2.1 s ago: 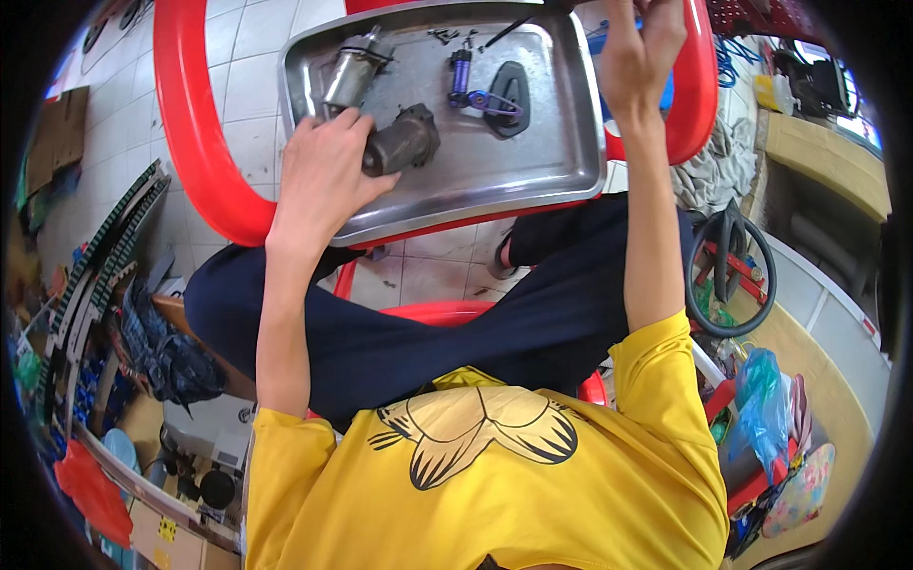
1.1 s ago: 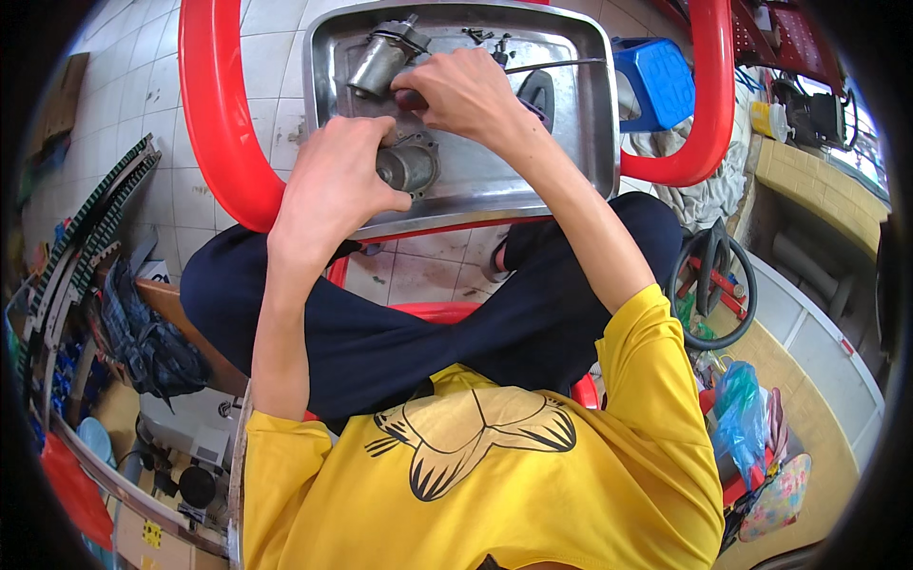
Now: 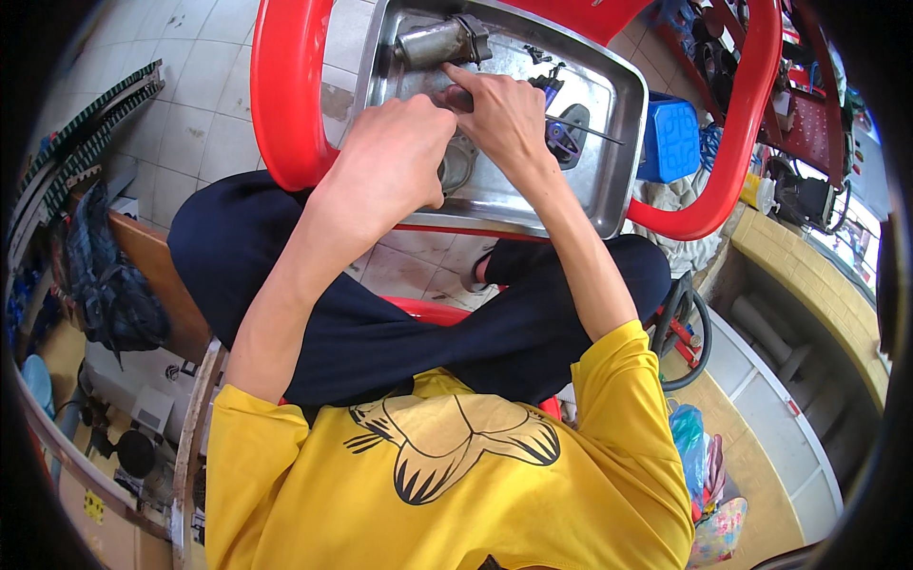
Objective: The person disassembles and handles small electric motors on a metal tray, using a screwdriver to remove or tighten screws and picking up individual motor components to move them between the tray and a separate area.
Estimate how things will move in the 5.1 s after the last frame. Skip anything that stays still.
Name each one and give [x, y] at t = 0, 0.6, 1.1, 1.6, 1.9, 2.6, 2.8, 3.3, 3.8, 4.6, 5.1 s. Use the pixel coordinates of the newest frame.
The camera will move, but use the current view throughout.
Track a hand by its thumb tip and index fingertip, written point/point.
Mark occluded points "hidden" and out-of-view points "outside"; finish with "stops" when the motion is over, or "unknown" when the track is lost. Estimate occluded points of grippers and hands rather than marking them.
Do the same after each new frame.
screwdriver with reddish-brown handle: [514, 114] [476, 92] [486, 96] [515, 104] [522, 115] [532, 111] [538, 112] [545, 102] [536, 98] [566, 143] [588, 158]
left hand: [423, 184]/[429, 137] [423, 187]/[426, 140] [421, 183]/[426, 141] [420, 180]/[420, 140] [419, 180]/[422, 136] [417, 178]/[421, 125] [428, 178]/[432, 122] [426, 179]/[428, 127] [425, 181]/[436, 120] [443, 175]/[445, 126] [435, 170]/[442, 110]
right hand: [448, 100]/[449, 73] [419, 70]/[427, 66] [427, 84]/[429, 70] [451, 83]/[454, 62] [469, 101]/[459, 73] [472, 92]/[478, 87] [480, 95]/[483, 88] [480, 85]/[493, 68] [467, 73]/[483, 67] [503, 143]/[515, 129] [535, 150]/[531, 124]

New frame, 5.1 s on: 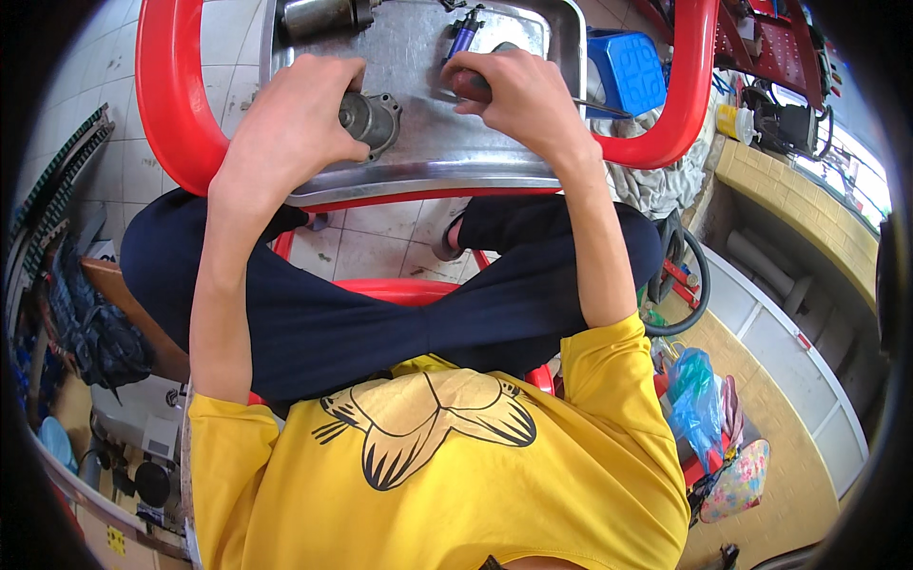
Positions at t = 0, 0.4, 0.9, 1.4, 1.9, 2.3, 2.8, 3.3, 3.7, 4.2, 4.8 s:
dark grey motor with mounting flange: [367, 121] [372, 122] [371, 122] [374, 120] [375, 121] [375, 122] [374, 121] [374, 122] [374, 123] [385, 118] [376, 79]
screwdriver with reddish-brown handle: [524, 95] [543, 93] [524, 102] [498, 97] [471, 95] [472, 89] [473, 93] [473, 88] [498, 30] [564, 36] [558, 18]
small dark screw: [444, 95] [465, 98] [443, 100] [420, 102] [395, 106] [388, 99] [391, 105] [396, 105] hidden hidden hidden
left hand: [352, 141]/[348, 79] [353, 142]/[359, 77] [358, 143]/[352, 83] [362, 140]/[361, 75] [364, 140]/[370, 75] [364, 140]/[372, 73] [366, 138]/[368, 72] [363, 140]/[368, 67] [362, 141]/[360, 71] [392, 140]/[367, 94] [379, 98]/[358, 64]
right hand: [464, 98]/[453, 72] [490, 93]/[479, 65] [476, 101]/[466, 84] [459, 103]/[438, 85] [432, 101]/[413, 91] [400, 99]/[410, 85] [431, 102]/[405, 90] [411, 98]/[407, 82] [466, 36]/[491, 2] outside outside

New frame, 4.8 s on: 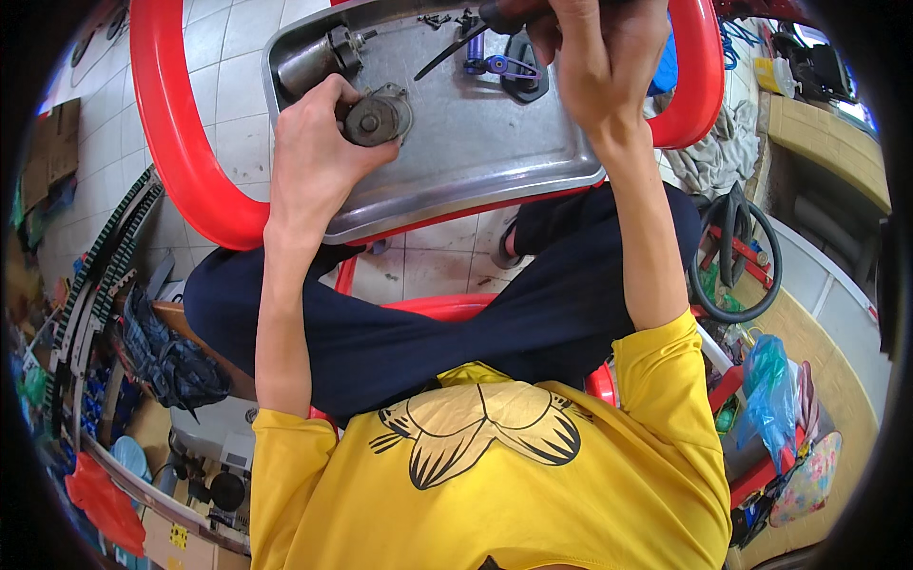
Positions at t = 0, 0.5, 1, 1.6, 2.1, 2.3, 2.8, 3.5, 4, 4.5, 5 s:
screwdriver with reddish-brown handle: [499, 17] [469, 25] [464, 27] [468, 24] [441, 30] [432, 31] outside outside [440, 5] [465, 28] [478, 30]
left hand: [385, 135]/[355, 110] [387, 136]/[356, 109] [388, 136]/[356, 109] [388, 135]/[356, 108] [390, 134]/[356, 108] [393, 136]/[359, 108] [402, 131]/[365, 106] [401, 135]/[362, 106] [399, 132]/[362, 107] stops
right hand: outside outside outside outside [442, 1]/outside [429, 39]/outside [386, 33]/outside [381, 36]/outside [392, 62]/outside [420, 89]/[419, 8] [436, 99]/[396, 34]

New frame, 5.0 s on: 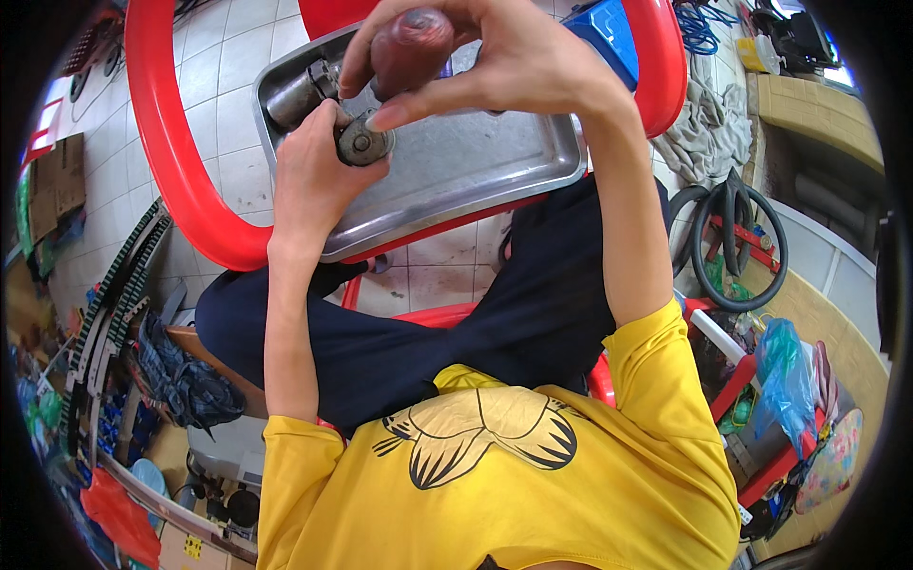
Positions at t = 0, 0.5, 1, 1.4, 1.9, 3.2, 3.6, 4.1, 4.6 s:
screwdriver with reddish-brown handle: [408, 57] [404, 38] [394, 27] [393, 44] [377, 34] [377, 23] [399, 26] [411, 29] [400, 29]
right hand: [378, 124]/[342, 72] [365, 104]/[340, 49] [345, 88]/[361, 20] [380, 126]/[338, 59] [343, 83]/[344, 8] [362, 76]/[361, 6] [384, 81]/[377, 15] [322, 69]/outside [377, 76]/outside

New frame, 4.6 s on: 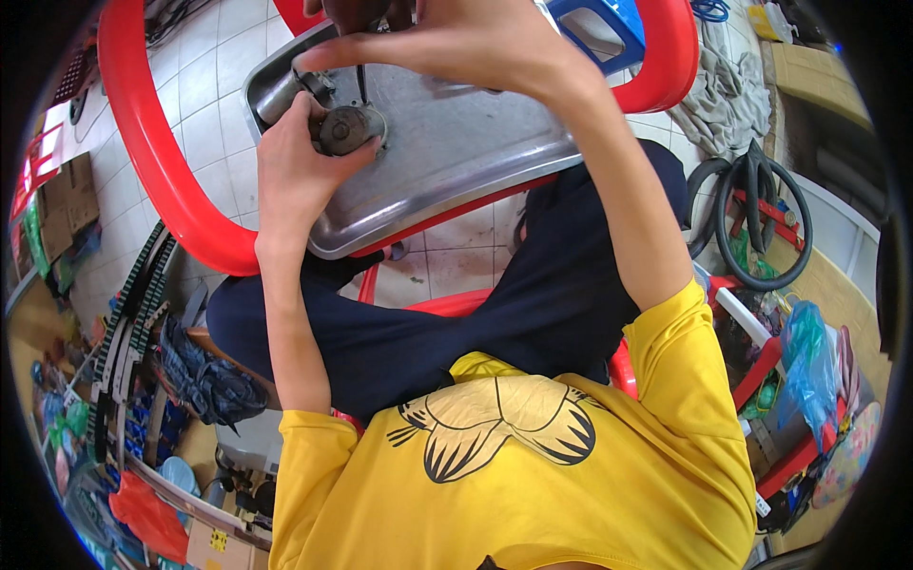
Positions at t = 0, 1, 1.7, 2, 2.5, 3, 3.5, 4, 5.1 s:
screwdriver with reddish-brown handle: [358, 19] [361, 14] [354, 8] [342, 17] [363, 18] [344, 19] [344, 14] [345, 16] [350, 81]
left hand: [370, 139]/[327, 123] [374, 141]/[326, 122] [372, 141]/[324, 125] [372, 141]/[324, 125] [372, 139]/[325, 122] [373, 140]/[324, 123] [374, 138]/[325, 121] [371, 138]/[324, 122] [388, 152]/[360, 107]
right hand: [341, 73]/outside [337, 65]/outside [345, 63]/outside [336, 68]/[321, 2] [313, 57]/outside [303, 55]/outside [317, 58]/outside [346, 70]/outside [365, 123]/[311, 85]

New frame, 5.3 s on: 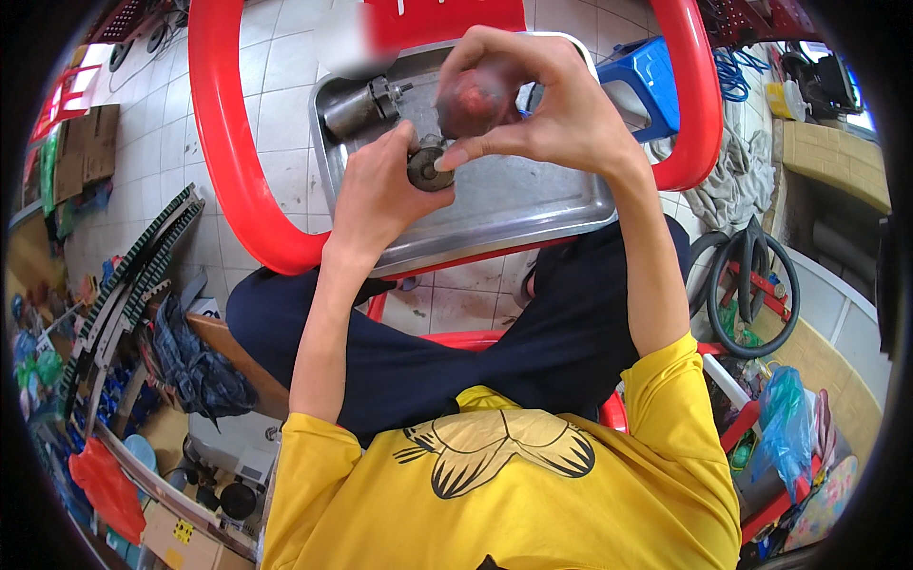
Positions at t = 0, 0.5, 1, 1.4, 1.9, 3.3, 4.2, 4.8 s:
dark grey motor with mounting flange: [429, 167] [429, 164] [427, 164] [426, 166] [426, 165] [421, 162] [419, 151] [418, 154]
screwdriver with reddish-brown handle: [472, 103] [499, 73] [501, 68] [509, 54] [487, 53] [478, 35] [515, 56] [529, 65]
left hand: [443, 185]/[417, 147] [444, 183]/[410, 149] [447, 181]/[408, 147] [446, 184]/[406, 150] [443, 185]/[408, 151] [439, 180]/[403, 142] [446, 164]/[400, 115] [436, 168]/[384, 133]
right hand: [452, 140]/[439, 89] [452, 134]/[450, 60] [466, 125]/[454, 75] [470, 110]/[474, 58] [459, 129]/[455, 65] [450, 65]/[468, 25] outside [513, 76]/[500, 50]

